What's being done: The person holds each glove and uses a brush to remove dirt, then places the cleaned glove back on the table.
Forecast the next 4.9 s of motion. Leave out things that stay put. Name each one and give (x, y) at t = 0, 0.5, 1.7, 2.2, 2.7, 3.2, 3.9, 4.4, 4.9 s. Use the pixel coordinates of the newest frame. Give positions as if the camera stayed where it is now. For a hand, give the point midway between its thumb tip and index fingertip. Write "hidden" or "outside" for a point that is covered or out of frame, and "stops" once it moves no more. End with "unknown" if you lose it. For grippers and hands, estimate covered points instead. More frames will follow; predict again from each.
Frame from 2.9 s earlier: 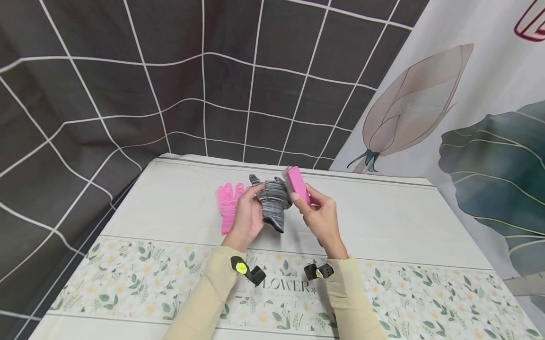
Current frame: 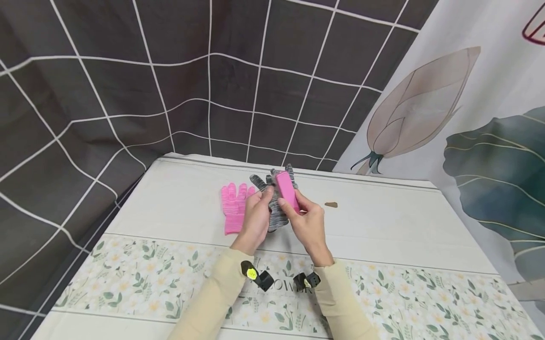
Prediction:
grey striped knit glove: (276, 201) (272, 202) (273, 200) (274, 202) (269, 203) (273, 203) (261, 197) (236, 188) (204, 191)
pink cleaning brush: (293, 203) (295, 203) (300, 203) (298, 200) (292, 205) (304, 200) (308, 200) (312, 209) (324, 214)
left hand: (278, 188) (270, 186) (270, 183) (274, 186) (265, 183) (267, 183) (256, 175) (233, 171) (199, 176)
right hand: (289, 194) (292, 195) (296, 193) (295, 192) (287, 196) (302, 192) (305, 189) (306, 197) (325, 198)

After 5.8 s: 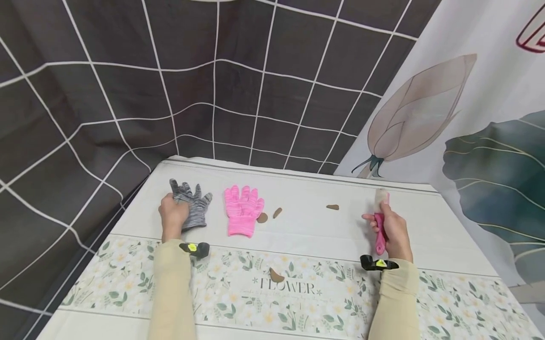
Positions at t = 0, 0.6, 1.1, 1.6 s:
pink cleaning brush: (380, 221) (377, 226) (370, 224) (368, 226)
left hand: (181, 200) (195, 191) (193, 197) (192, 198)
right hand: (383, 207) (380, 215) (375, 215) (375, 217)

